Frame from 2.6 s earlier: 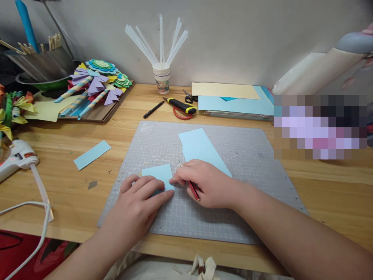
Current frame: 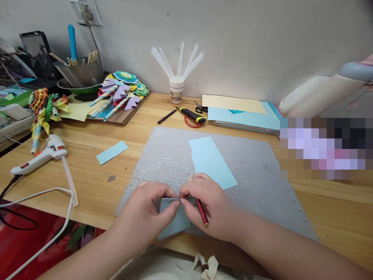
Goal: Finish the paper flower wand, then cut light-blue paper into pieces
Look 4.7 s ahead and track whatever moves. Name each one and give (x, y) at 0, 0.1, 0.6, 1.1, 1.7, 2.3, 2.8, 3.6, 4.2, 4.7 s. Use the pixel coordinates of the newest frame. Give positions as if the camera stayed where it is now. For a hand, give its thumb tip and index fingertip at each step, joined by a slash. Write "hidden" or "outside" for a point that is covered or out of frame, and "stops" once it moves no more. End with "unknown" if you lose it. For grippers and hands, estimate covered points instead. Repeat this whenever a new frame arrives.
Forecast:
red and black pencil: (202, 212) (201, 211) (202, 214) (207, 199) (203, 208) (212, 191) (203, 187) (198, 180) (210, 180) (206, 186)
small light-blue paper square: (174, 218) (177, 213) (180, 216) (174, 218) (178, 223) (181, 209) (178, 198) (179, 192) (178, 183) (181, 195)
left hand: (176, 201)/(176, 204) (175, 201)/(174, 206) (172, 206)/(171, 215) (165, 198)/(161, 208) (168, 204)/(167, 211) (157, 200)/(157, 202) (174, 196)/(165, 189) (166, 186)/(166, 182) (164, 183)/(160, 171) (176, 178)/(176, 174)
right hand: (185, 201)/(184, 206) (186, 200)/(185, 206) (194, 204)/(190, 207) (185, 197)/(188, 201) (183, 205)/(186, 212) (190, 192)/(196, 198) (187, 190)/(194, 187) (191, 180)/(196, 180) (195, 174)/(201, 178) (185, 184)/(191, 187)

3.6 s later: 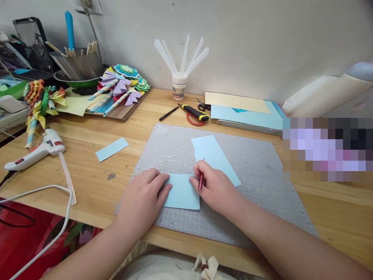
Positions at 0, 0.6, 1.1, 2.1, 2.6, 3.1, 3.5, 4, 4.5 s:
red and black pencil: (201, 180) (216, 181) (211, 186) (218, 180) (213, 189) (213, 184) (209, 191) (219, 179) (209, 195)
small light-blue paper square: (182, 191) (182, 183) (185, 195) (184, 195) (183, 192) (183, 196) (181, 201) (192, 195) (185, 200)
left hand: (169, 185)/(168, 181) (166, 182)/(163, 169) (180, 177)/(180, 173) (177, 172)/(179, 169) (184, 180)/(178, 185) (184, 180)/(177, 187) (182, 183)/(179, 189) (168, 171)/(165, 177) (183, 186)/(179, 192)
right hand: (194, 179)/(199, 180) (200, 174)/(206, 178) (189, 184)/(196, 187) (197, 177)/(189, 180) (189, 184)/(188, 181) (190, 179)/(191, 184) (186, 189)/(188, 190) (197, 175)/(201, 184) (189, 189)/(190, 192)

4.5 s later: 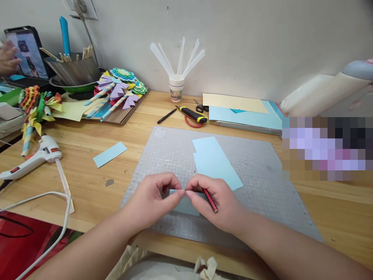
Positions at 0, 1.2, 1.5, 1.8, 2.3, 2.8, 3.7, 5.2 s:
red and black pencil: (210, 200) (214, 184) (212, 178) (208, 179) (202, 177) (205, 177) stops
small light-blue paper square: (185, 205) (192, 197) (186, 194) (187, 191) (187, 191) (188, 190) (188, 184) (189, 177)
left hand: (183, 191)/(178, 197) (180, 184)/(176, 176) (172, 175)/(172, 165) (170, 181)/(174, 173) (171, 189)/(176, 176) (169, 188)/(173, 172) (170, 188)/(174, 177) (165, 192)/(173, 180)
right hand: (189, 195)/(190, 198) (193, 179)/(197, 185) (195, 177)/(197, 177) (197, 177)/(198, 178) (205, 178)/(200, 177) (206, 178)/(202, 176) (199, 175)/(203, 175) (203, 178)/(205, 177)

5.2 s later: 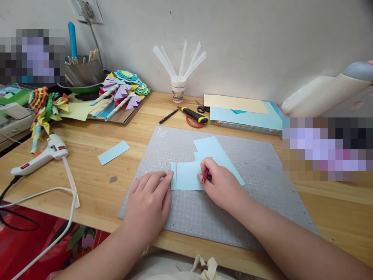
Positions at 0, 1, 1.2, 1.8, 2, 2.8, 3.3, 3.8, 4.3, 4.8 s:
red and black pencil: (206, 174) (207, 173) (208, 169) (211, 166) (208, 157) (233, 154) (230, 159) (224, 158) (229, 207) (229, 212)
small light-blue paper square: (190, 176) (192, 169) (193, 164) (193, 160) (190, 155) (180, 135) stops
narrow light-blue paper strip: (174, 176) (173, 176) (173, 176) (133, 157) (110, 154) stops
large light-blue paper rectangle: (222, 160) (222, 160) (222, 160) (222, 160) (222, 160) (222, 160) (222, 160) (222, 160) (220, 173) (223, 174)
left hand: (166, 188)/(174, 178) (162, 183)/(168, 175) (170, 169)/(170, 161) (132, 150)/(129, 147) (109, 145)/(104, 141) (179, 196)/(183, 185) (168, 228)/(180, 221) (163, 234)/(176, 225) (209, 167)/(199, 153) (218, 160)/(214, 154)
right hand: (203, 176)/(205, 175) (209, 175)/(206, 174) (210, 170)/(208, 170) (207, 164)/(209, 165) (202, 158)/(205, 158) (220, 159)/(233, 154) (215, 173)/(225, 160) (215, 171)/(221, 160) (224, 199)/(224, 204) (224, 204)/(220, 197)

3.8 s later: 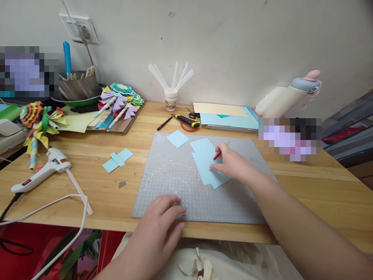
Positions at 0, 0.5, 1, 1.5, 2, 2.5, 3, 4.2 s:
red and black pencil: (218, 155) (228, 192) (228, 197) (213, 177) (190, 180) stops
large light-blue paper rectangle: (210, 167) (216, 166) (218, 166) (184, 190) (168, 200) stops
left hand: (178, 221)/(187, 213) (207, 163)/(197, 153) (213, 156)/(210, 152) (159, 188)/(157, 177) (131, 232)/(141, 215) (132, 233)/(143, 217) (132, 232)/(141, 213) (145, 216)/(144, 220)
right hand: (212, 166)/(216, 156) (223, 187)/(223, 192) (223, 191)/(219, 186) (200, 179)/(209, 177) (178, 184)/(187, 182) (177, 183)/(187, 182) (178, 184)/(187, 182) (181, 183)/(185, 183)

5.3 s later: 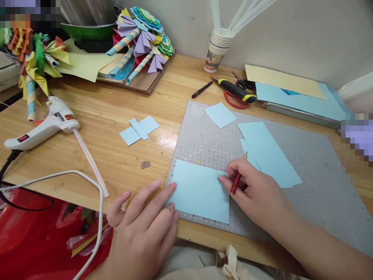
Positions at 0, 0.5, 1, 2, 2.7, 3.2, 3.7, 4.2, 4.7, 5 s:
red and black pencil: (237, 180) (236, 180) (232, 225) (195, 158) (194, 164) (193, 164) (195, 161) (192, 163) stops
large light-blue paper rectangle: (200, 191) (200, 191) (200, 193) (201, 198) stops
left hand: (175, 210)/(173, 220) (176, 212)/(183, 204) (178, 215)/(184, 205) (181, 203)/(184, 192) (180, 200)/(183, 190) stops
right hand: (224, 179)/(232, 182) (227, 179)/(233, 185) (213, 237)/(213, 219) (181, 163)/(178, 165) (181, 169)/(183, 171) (180, 168)/(182, 171) (182, 166)/(184, 169) (181, 168)/(181, 173) stops

